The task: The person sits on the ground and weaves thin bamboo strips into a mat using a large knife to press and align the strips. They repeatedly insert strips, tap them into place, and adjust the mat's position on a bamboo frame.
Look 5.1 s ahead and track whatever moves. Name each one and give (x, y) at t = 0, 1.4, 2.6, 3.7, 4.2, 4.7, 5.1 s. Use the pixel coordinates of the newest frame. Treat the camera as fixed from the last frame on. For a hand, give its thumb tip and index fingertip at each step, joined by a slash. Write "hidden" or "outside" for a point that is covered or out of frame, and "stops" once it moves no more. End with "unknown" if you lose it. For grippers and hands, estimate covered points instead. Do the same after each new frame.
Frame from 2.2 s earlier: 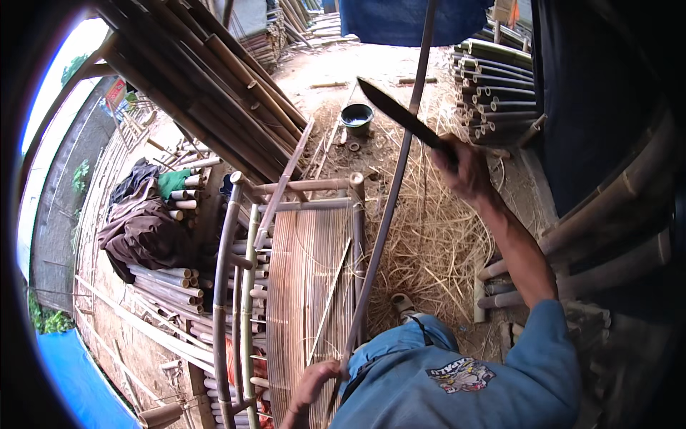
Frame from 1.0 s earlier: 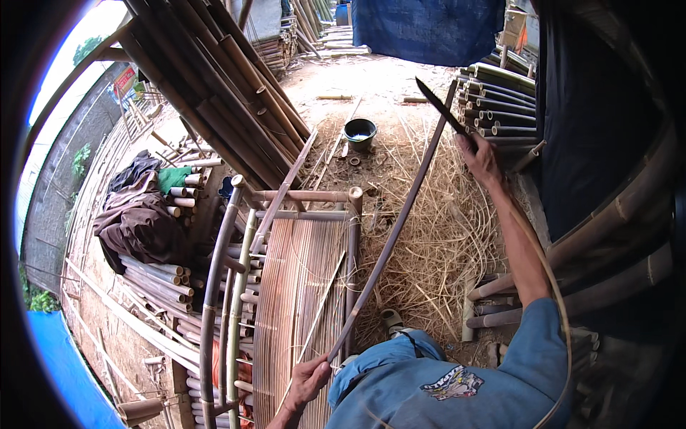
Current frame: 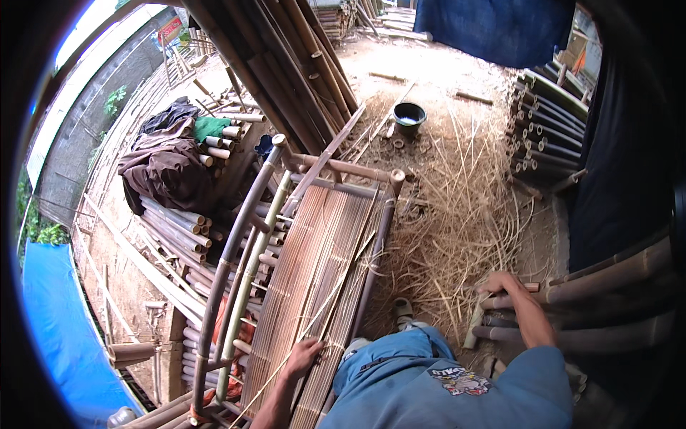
large knife with wooden handle: (504, 286) (484, 170) (478, 173) (366, 231) (443, 130) (369, 250) (391, 198)
long thin bamboo strip: (362, 300) (390, 294) (432, 283) (323, 332) (352, 332) (356, 269) (358, 300)
left hand: (322, 343)/(326, 347) (331, 368)/(333, 361) (389, 350)/(410, 354) (303, 387)/(315, 390) (311, 409)/(321, 409) (359, 280)/(356, 277) (350, 358)/(347, 348)
right hand: (479, 292)/(493, 289) (486, 183)/(490, 193) (460, 171)/(460, 186) (370, 243)/(384, 234) (443, 142)/(445, 163) (370, 261)/(385, 247) (393, 209)/(408, 211)

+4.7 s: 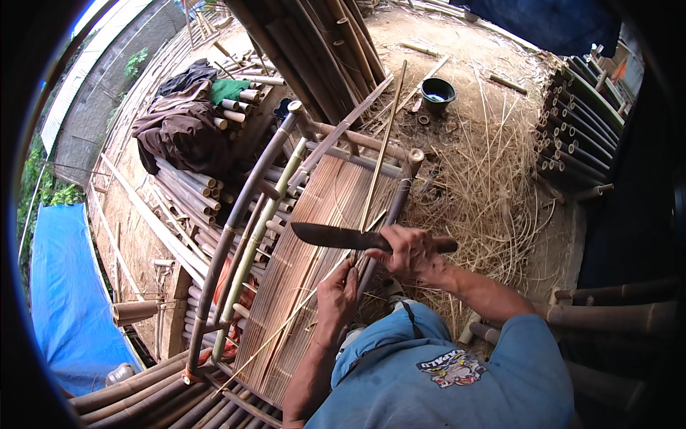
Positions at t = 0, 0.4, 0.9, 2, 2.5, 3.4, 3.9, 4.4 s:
large knife with wooden handle: (370, 240) (404, 186) (483, 153) (264, 245) (292, 204) (298, 202) (322, 261) (314, 263)
long thin bamboo strip: (354, 257) (352, 290) (290, 324) (205, 321) (232, 297) (238, 283) (253, 297) (264, 306)
left hand: (355, 271)/(353, 266) (332, 347)/(332, 337) (253, 400)/(254, 392) (162, 379)/(170, 371) (198, 327)/(209, 328) (205, 313)/(216, 315) (244, 308)/(254, 319) (292, 329)/(295, 327)
right hand: (368, 253)/(388, 239) (403, 200)/(422, 203) (476, 156)/(484, 179) (253, 244)/(256, 250) (283, 203)/(285, 209) (290, 203)/(295, 207) (327, 261)/(313, 254) (271, 281)/(268, 277)

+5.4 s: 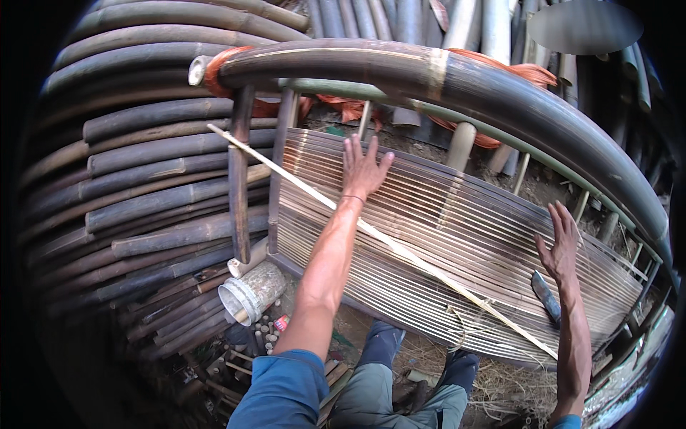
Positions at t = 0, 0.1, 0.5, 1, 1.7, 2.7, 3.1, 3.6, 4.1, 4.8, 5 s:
large knife with wooden handle: (550, 304) (550, 304) (550, 304) (550, 304) (550, 304) (551, 310) (555, 346) outside outside outside outside
long thin bamboo strip: (472, 182) (474, 183) (534, 211) (561, 225) (571, 232) hidden hidden hidden hidden hidden hidden
long thin bamboo strip: (397, 247) (397, 247) (397, 247) (397, 247) (397, 247) (397, 247) (430, 261) (385, 372) outside outside outside
left hand: (392, 154)/(371, 137) (395, 158)/(374, 137) (499, 205)/(500, 180) (535, 206)/(526, 204) (540, 212)/(532, 205) (418, 264)/(418, 241) (443, 298)/(433, 286) outside outside outside outside
right hand: (542, 234)/(552, 205) (546, 227)/(562, 203) (571, 239)/(592, 223) (602, 284)/(611, 275) (606, 256)/(613, 253) (548, 341)/(567, 322) (537, 369)/(551, 360) outside outside outside outside

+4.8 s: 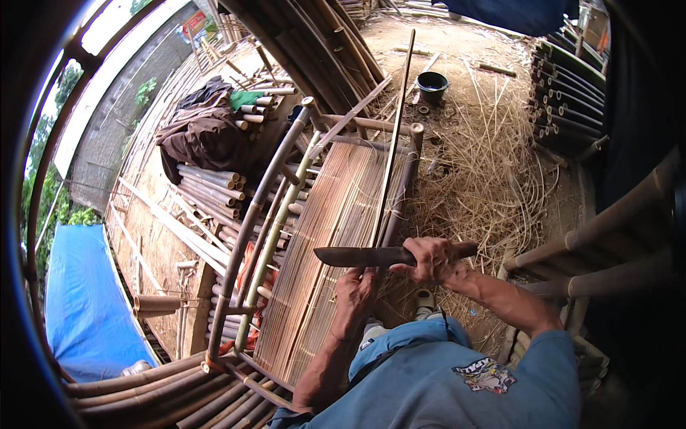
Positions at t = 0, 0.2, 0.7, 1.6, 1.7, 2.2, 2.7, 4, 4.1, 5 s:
large knife with wooden handle: (391, 255) (383, 252) (413, 210) (514, 138) (514, 133) (479, 150) (443, 189) (596, 159) (599, 162) (475, 227)
long thin bamboo strip: (375, 238) (374, 231) (379, 248) (417, 252) (411, 256) (386, 240) (409, 230) (441, 244) (439, 243) (293, 278)
left hand: (372, 263)/(375, 270) (369, 259)/(371, 262) (366, 286)/(366, 285) (349, 336)/(347, 332) (343, 344)/(340, 341) (364, 276)/(371, 284) (397, 261)/(404, 259) (322, 359)/(329, 359) (321, 358)/(327, 359) (150, 328)/(144, 337)
right hand: (395, 261)/(415, 246) (381, 268)/(403, 254) (410, 227)/(430, 230) (514, 152)/(522, 164) (514, 146)/(524, 153) (482, 169)/(487, 183) (448, 198)/(455, 205) (576, 126)/(577, 151) (582, 125)/(582, 152) (469, 212)/(464, 219)

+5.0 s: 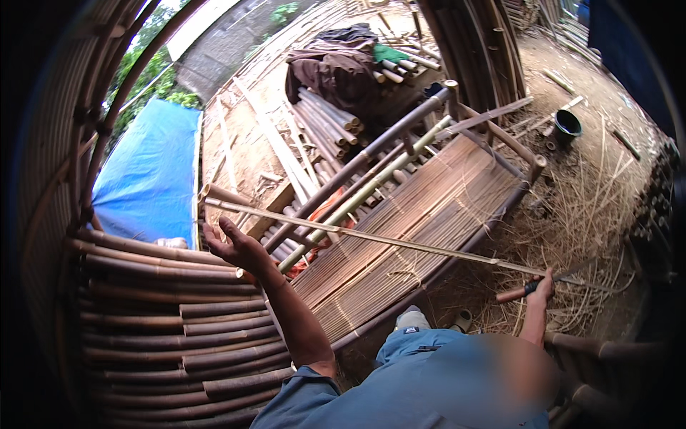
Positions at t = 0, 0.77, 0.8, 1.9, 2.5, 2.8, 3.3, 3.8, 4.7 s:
large knife with wooden handle: (547, 283) (530, 334) (526, 343) (558, 278) (565, 266) (561, 276) (558, 254) (554, 255) (548, 284)
long thin bamboo strip: (381, 239) (454, 200) (461, 197) (602, 276) (603, 270) (608, 268) (606, 273) (590, 247) (594, 259)
left hand: (220, 218)/(207, 223) (225, 79)/(247, 98) (238, 70)/(263, 92) (602, 270)/(589, 272) (619, 251)/(598, 261) (624, 237)/(603, 251) (628, 249)/(609, 261) (596, 246)/(584, 246) (609, 225)/(599, 235)
right hand: (551, 266)/(543, 270) (530, 331)/(522, 330) (527, 338)/(518, 337) (554, 307)/(554, 312) (556, 298)/(563, 296) (556, 296)/(553, 300) (551, 278)/(553, 283) (552, 273)/(548, 281) (548, 290)/(541, 304)

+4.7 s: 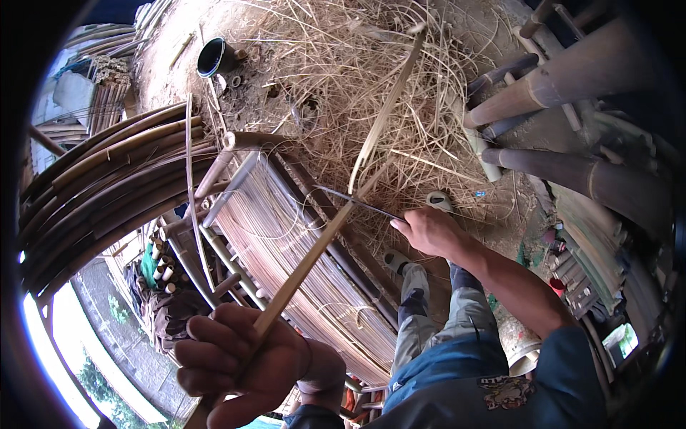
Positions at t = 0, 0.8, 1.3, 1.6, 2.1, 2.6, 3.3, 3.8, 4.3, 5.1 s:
large knife with wooden handle: (384, 213) (380, 201) (376, 194) (372, 182) (390, 175) (380, 165) (400, 168) (405, 174) (377, 195) (230, 354)
long thin bamboo strip: (316, 252) (345, 219) (355, 206) (349, 187) (361, 183) (369, 161) (371, 169) (367, 175) (316, 300) (291, 395)
left hand: (209, 425)/(236, 373) (248, 397)/(286, 338) (277, 396)/(284, 345) (253, 293)/(289, 262) (272, 299)/(296, 262) (321, 199)/(338, 197) (334, 203)/(345, 203) (326, 209)/(338, 206) (288, 383)/(295, 368) (280, 391)/(294, 383)
right hand: (394, 221)/(414, 228) (398, 214)/(410, 218) (388, 203)/(399, 206) (386, 192)/(394, 191) (400, 181)/(407, 187) (387, 174)/(397, 182) (404, 174)/(412, 178) (401, 175)/(405, 185) (361, 194)/(363, 204) (242, 372)/(255, 350)

